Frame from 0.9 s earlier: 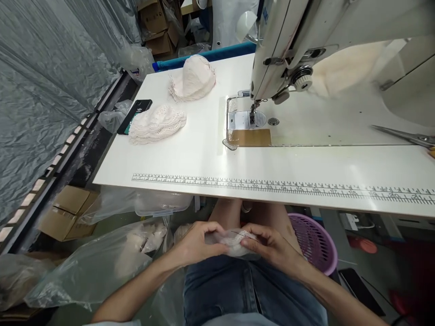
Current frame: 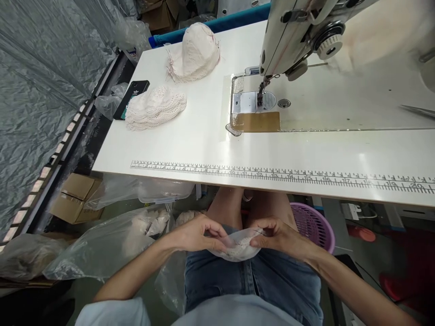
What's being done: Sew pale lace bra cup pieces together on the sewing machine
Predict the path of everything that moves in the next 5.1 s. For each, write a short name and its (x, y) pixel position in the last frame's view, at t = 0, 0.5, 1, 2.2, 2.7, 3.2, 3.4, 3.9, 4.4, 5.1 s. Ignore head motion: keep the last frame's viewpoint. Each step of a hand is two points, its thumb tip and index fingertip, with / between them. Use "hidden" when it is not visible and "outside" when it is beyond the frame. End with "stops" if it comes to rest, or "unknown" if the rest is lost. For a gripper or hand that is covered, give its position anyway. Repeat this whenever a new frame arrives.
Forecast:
sewn pale lace bra cup: (239, 245) (240, 245) (239, 243) (237, 248) (239, 249) (239, 250) (241, 251) (242, 252) (266, 255) (307, 270)
left hand: (230, 249)/(233, 248) (229, 243)/(231, 244) (226, 246)/(230, 243) (234, 256)/(231, 250) (241, 254)/(233, 253) (243, 254)/(236, 252) (243, 253)/(235, 252) (253, 259)/(246, 244) (282, 255)/(265, 250) (324, 270)/(288, 251)
right hand: (249, 245)/(247, 243) (253, 241)/(252, 240) (250, 237)/(251, 239) (245, 248)/(243, 250) (244, 254)/(244, 253) (245, 249)/(246, 254) (245, 248)/(245, 253) (244, 245)/(246, 256) (273, 255)/(282, 257) outside

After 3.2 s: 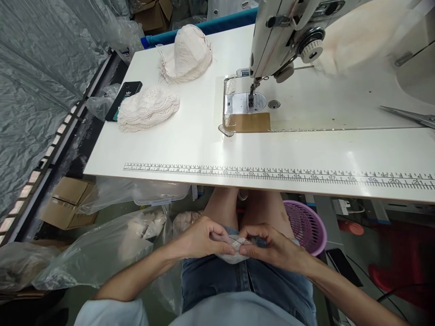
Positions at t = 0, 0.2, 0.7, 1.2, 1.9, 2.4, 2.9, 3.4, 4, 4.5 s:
sewn pale lace bra cup: (233, 249) (235, 250) (236, 251) (259, 253) (297, 265) (265, 248) (260, 249) (257, 250) (253, 244) (252, 244)
red and yellow scissors: (425, 120) (425, 120) (425, 120) (425, 120) (425, 120) outside (334, 260) (309, 266) (305, 263) (303, 260)
left hand: (237, 253)/(231, 251) (237, 252)/(230, 252) (247, 257)/(240, 243) (274, 252)/(259, 248) (313, 265)/(281, 248) (279, 245)/(269, 236) (265, 248)/(265, 241) (263, 250)/(263, 243) (261, 243)/(259, 237) (258, 242)/(258, 234)
right hand: (239, 248)/(240, 253) (239, 247)/(240, 252) (238, 244)/(241, 255) (265, 252)/(274, 254) outside/(416, 215) outside (336, 278)/(324, 232) (311, 290)/(294, 244) (307, 276)/(291, 250) (300, 272)/(300, 266)

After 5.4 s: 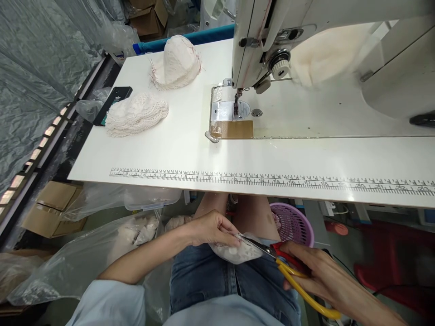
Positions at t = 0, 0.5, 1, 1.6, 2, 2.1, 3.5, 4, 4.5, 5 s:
sewn pale lace bra cup: (238, 249) (238, 250) (239, 250) (240, 249) (240, 250) (241, 251) (241, 252) (227, 253) (164, 187) (165, 50)
left hand: (246, 247)/(245, 242) (248, 246)/(244, 244) (249, 245)/(245, 245) (248, 246)/(244, 245) (249, 246)/(244, 245) (250, 245)/(245, 244) (249, 247)/(247, 244) (228, 251)/(234, 242) (163, 214)/(179, 179) (140, 45)/(133, 36)
right hand: (280, 273)/(278, 263) (280, 274)/(275, 259) (279, 276)/(275, 255) (280, 277)/(275, 253) (280, 276)/(277, 258) (280, 274)/(278, 259) unknown

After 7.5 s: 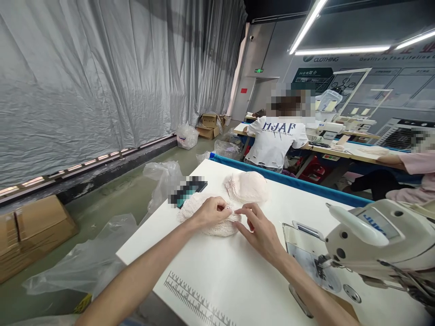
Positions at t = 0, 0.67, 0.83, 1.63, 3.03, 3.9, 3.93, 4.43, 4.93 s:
small pale lace piece: (219, 220) (221, 211) (219, 209) (331, 301) outside outside stops
large pale lace piece: hidden (230, 210) (230, 209) hidden outside outside stops
sheer mesh cup lining: hidden hidden hidden hidden hidden (395, 300) (395, 300) outside outside
left hand: (229, 210)/(227, 215) (231, 207)/(229, 209) (226, 201)/(222, 204) (302, 289)/(295, 286) outside outside outside outside/(433, 316) (402, 294)/(405, 290)
right hand: (237, 221)/(236, 214) (239, 207)/(231, 206) (239, 202)/(231, 202) unknown

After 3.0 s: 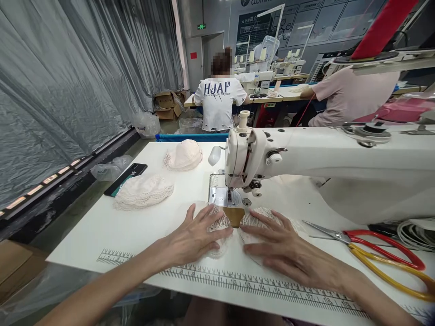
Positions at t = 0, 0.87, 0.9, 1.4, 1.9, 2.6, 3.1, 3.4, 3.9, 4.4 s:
small pale lace piece: (212, 230) (218, 248) stops
large pale lace piece: (266, 232) (281, 246) stops
sheer mesh cup lining: hidden (277, 193) (277, 193) (294, 206) (293, 208) (355, 242) outside outside outside outside
left hand: (215, 247)/(234, 233) (223, 249)/(239, 231) (228, 249)/(247, 232) (284, 201)/(286, 193) (275, 188)/(280, 184) (289, 192)/(295, 188) outside/(365, 301) outside outside outside
right hand: (267, 260)/(246, 247) (286, 175)/(288, 169) (288, 177)/(289, 172) (364, 247)/(354, 232) (329, 214)/(324, 209) outside outside outside outside outside

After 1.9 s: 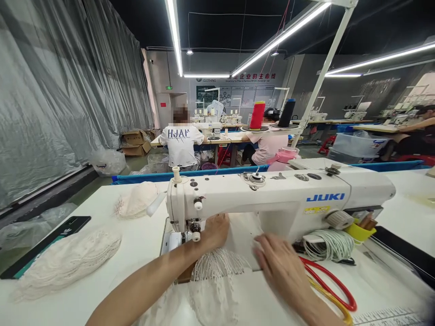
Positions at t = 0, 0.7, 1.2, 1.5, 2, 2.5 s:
sheer mesh cup lining: (241, 240) (279, 265) outside outside outside outside
left hand: (221, 223)/(227, 218) (231, 225)/(236, 220) outside outside outside outside
right hand: (259, 241)/(256, 237) (347, 315)/(330, 311) outside outside outside outside

